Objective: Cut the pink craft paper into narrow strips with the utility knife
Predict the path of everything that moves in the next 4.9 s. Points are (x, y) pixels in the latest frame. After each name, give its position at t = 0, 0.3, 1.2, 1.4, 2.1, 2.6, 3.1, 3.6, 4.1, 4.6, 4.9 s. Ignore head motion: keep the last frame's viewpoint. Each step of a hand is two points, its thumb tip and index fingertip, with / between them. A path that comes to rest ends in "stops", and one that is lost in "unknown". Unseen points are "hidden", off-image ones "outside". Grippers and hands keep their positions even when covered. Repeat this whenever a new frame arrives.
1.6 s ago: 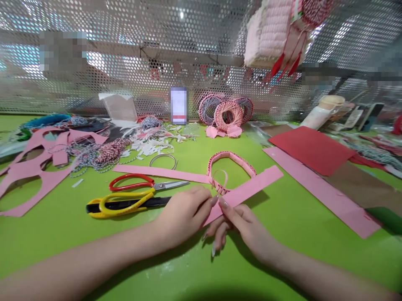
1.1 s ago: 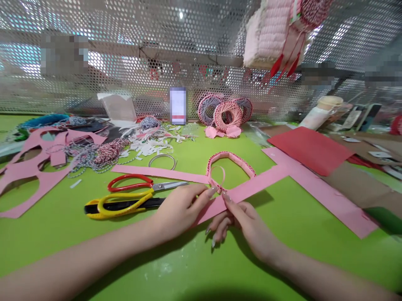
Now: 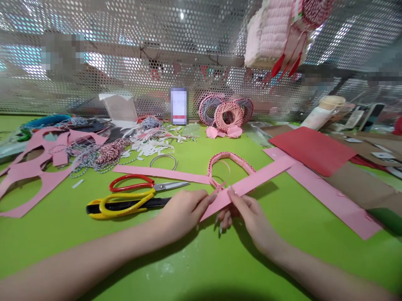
wide pink paper strip: (246, 185) (247, 192) (246, 195) (255, 189) (252, 196) (255, 192) (249, 194) (240, 201) (235, 206) stops
thin pink paper offcut: (220, 179) (229, 172) (223, 173) (220, 172) (222, 173) (225, 176) (214, 168) (147, 106) (78, 144) (79, 135) (119, 110)
left hand: (214, 198)/(204, 215) (213, 201)/(205, 219) (209, 192)/(202, 210) (211, 188)/(205, 206) (213, 189)/(209, 211) (215, 192)/(210, 210) (202, 180)/(208, 179) (127, 93)/(127, 93) (86, 139)/(83, 137) (88, 127)/(86, 122) (120, 99)/(122, 96)
right hand: (225, 192)/(217, 214) (219, 203)/(214, 227) (220, 203)/(214, 225) (220, 198)/(216, 219) (217, 205)/(214, 222) (221, 197)/(219, 221) (222, 199)/(220, 219) (214, 221)/(216, 238) (210, 228)/(213, 242) stops

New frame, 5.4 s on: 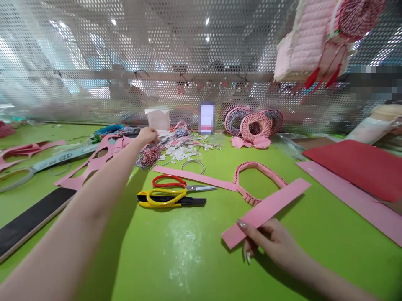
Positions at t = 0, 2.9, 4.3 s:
wide pink paper strip: (267, 210) (263, 213) (274, 243)
thin pink paper offcut: (165, 135) (176, 135) (176, 135)
blue and white cord bundle: hidden (136, 152) (129, 159)
left hand: (167, 129)/(164, 127) (138, 146)/(138, 143) (173, 207)/(175, 191)
right hand: (236, 226)/(240, 250) (237, 226)/(221, 215) (247, 242)/(241, 227)

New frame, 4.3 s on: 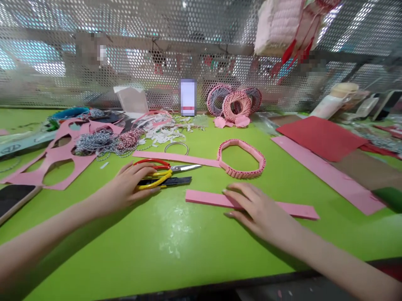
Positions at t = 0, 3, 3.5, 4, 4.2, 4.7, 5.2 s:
wide pink paper strip: (251, 205) (210, 210) (212, 213) (204, 196) (192, 188) (207, 185) (225, 175)
red and yellow scissors: (168, 171) (151, 202) (164, 183) (176, 197) (160, 189) (161, 187) (151, 184)
yellow and black utility knife: (157, 183) (162, 178) (150, 184) stops
left hand: (158, 190)/(158, 175) (142, 232)/(139, 189) (173, 205)/(171, 177) (187, 223)/(180, 192) (181, 215)/(169, 186) (174, 203)/(164, 180) (159, 210)/(157, 160)
right hand: (229, 209)/(223, 198) (222, 214)/(212, 196) (225, 211)/(212, 208) (216, 190)/(210, 185) (214, 196)/(220, 191) (209, 183)/(203, 196) (208, 186)/(208, 186)

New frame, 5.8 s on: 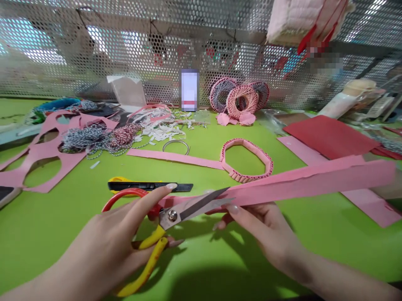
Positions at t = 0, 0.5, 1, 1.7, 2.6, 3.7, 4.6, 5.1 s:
wide pink paper strip: (267, 191) (268, 194) (264, 197) (265, 197) (264, 191) (241, 175) (257, 185) (254, 175)
red and yellow scissors: (168, 218) (172, 221) (172, 222) (171, 225) (150, 212) (155, 208) (152, 204) (143, 197)
left hand: (171, 234)/(169, 189) (178, 241)/(172, 205) (171, 237)/(169, 201) (166, 236)/(170, 213) (157, 218)/(157, 181) (173, 218)/(163, 221) (170, 217)/(162, 217) (154, 212)/(151, 206)
right hand: (223, 205)/(211, 205) (226, 210)/(219, 222) (225, 209)/(219, 224) (225, 211)/(216, 226) (224, 205)/(212, 221) (238, 179)/(231, 176) (217, 205)/(203, 214) (242, 180)/(234, 189)

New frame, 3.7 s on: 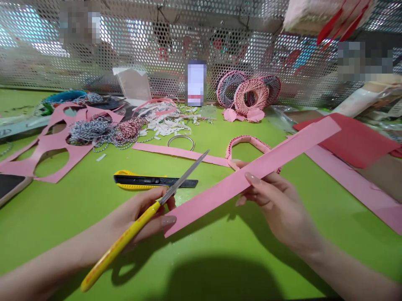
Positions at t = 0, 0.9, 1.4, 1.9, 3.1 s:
wide pink paper strip: (251, 173) (267, 184) (265, 174) (260, 177) (256, 211)
red and yellow scissors: (160, 202) (157, 198) (148, 191) (135, 187) (168, 214)
left hand: (178, 213)/(168, 216) (175, 212)/(167, 212) (159, 206)/(156, 200) (149, 198)/(146, 165) (145, 216)/(165, 175)
right hand: (247, 177)/(240, 173) (225, 203)/(210, 211) (252, 178)/(244, 187) (258, 179)/(243, 193) (251, 242)/(240, 225)

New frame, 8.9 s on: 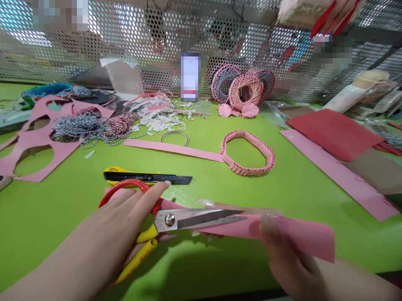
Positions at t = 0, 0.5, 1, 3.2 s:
wide pink paper strip: (242, 225) (241, 225) hidden (191, 208)
red and yellow scissors: (165, 221) (165, 221) (166, 226) (159, 211)
left hand: (143, 226)/(166, 187) (140, 226)/(165, 189) (137, 229)/(162, 189) (171, 221)/(167, 201)
right hand: (249, 216)/(195, 223) (244, 223)/(194, 229) unknown

